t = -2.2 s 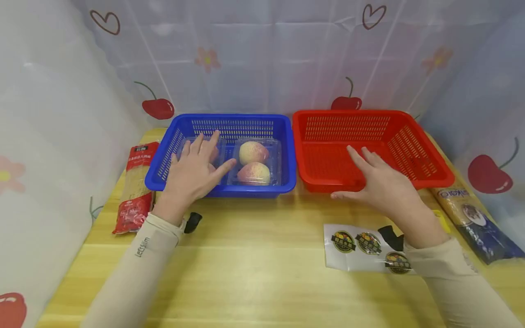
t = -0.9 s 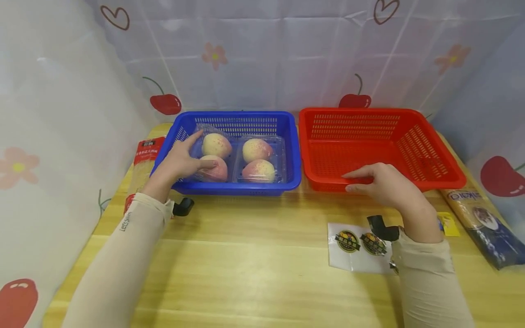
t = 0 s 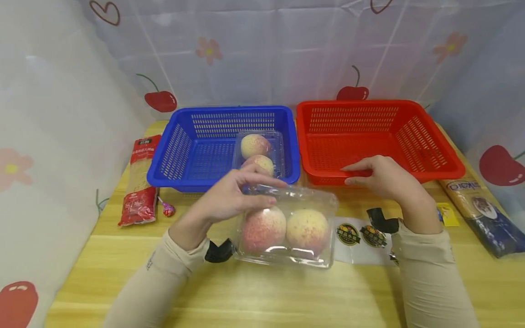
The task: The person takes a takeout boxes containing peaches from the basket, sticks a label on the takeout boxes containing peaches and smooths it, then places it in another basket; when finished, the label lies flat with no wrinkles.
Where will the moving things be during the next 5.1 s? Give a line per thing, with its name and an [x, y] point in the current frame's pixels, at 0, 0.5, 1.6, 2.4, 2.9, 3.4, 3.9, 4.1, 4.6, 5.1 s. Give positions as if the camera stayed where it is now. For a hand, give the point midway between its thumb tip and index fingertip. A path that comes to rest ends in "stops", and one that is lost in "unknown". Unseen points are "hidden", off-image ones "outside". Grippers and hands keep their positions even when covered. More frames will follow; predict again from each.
clear plastic box of two peaches: [286, 227] [290, 235] [295, 224] [295, 224] [294, 224] [297, 224] [294, 231] [293, 237] [306, 232] [348, 139]
round black and gold label: [348, 234] [348, 234] [355, 215] [299, 222] [300, 219] [301, 218] [299, 228] [297, 235] [312, 226] [345, 127]
left hand: [280, 193] [283, 205] [280, 217] [282, 217] [281, 217] [237, 182] [172, 149] [173, 156] stops
right hand: [346, 179] [347, 177] [354, 213] [295, 220] [308, 222] [312, 205] [306, 211] [306, 215] [329, 201] [371, 122]

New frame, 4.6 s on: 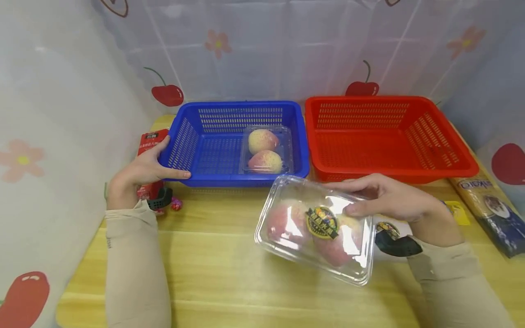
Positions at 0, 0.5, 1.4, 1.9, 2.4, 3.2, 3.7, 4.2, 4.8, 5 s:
clear plastic box of two peaches: [316, 229] [358, 135] [346, 139] stops
round black and gold label: [322, 222] [356, 123] [347, 132] [344, 135] stops
left hand: [182, 152] [181, 152] [182, 153] [182, 153] [211, 132] [253, 149] [261, 150] [261, 151] [262, 149] [262, 146]
right hand: [340, 198] [382, 118] [369, 134] [368, 137] [366, 177] stops

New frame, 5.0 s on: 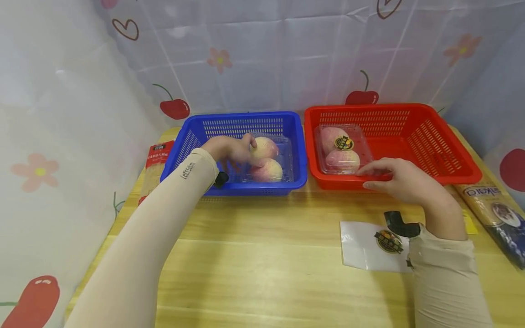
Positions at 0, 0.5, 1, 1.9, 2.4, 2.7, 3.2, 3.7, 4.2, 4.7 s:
clear plastic box of two peaches: [267, 159] [261, 144] [294, 180] [296, 241] [296, 236] [296, 234] stops
round black and gold label: [389, 241] [389, 241] [389, 241] [389, 241] [389, 241] [389, 241] [389, 241] [388, 241] [361, 224] [301, 224]
left hand: [262, 154] [255, 124] [276, 151] [290, 211] [289, 208] [293, 205] [288, 218] stops
right hand: [363, 182] [362, 182] [363, 182] [362, 182] [362, 182] [362, 183] [382, 227] [384, 241] [360, 222] [300, 221]

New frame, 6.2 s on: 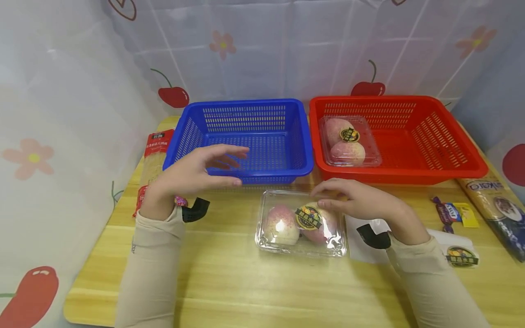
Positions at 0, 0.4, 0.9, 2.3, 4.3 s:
clear plastic box of two peaches: [301, 223] [301, 225] [296, 234] [417, 124] hidden
round black and gold label: [308, 217] [309, 220] [302, 231] [422, 109] hidden
left hand: [246, 168] [204, 145] [192, 147] [189, 151] unknown
right hand: [317, 203] [320, 204] [318, 213] [447, 105] unknown

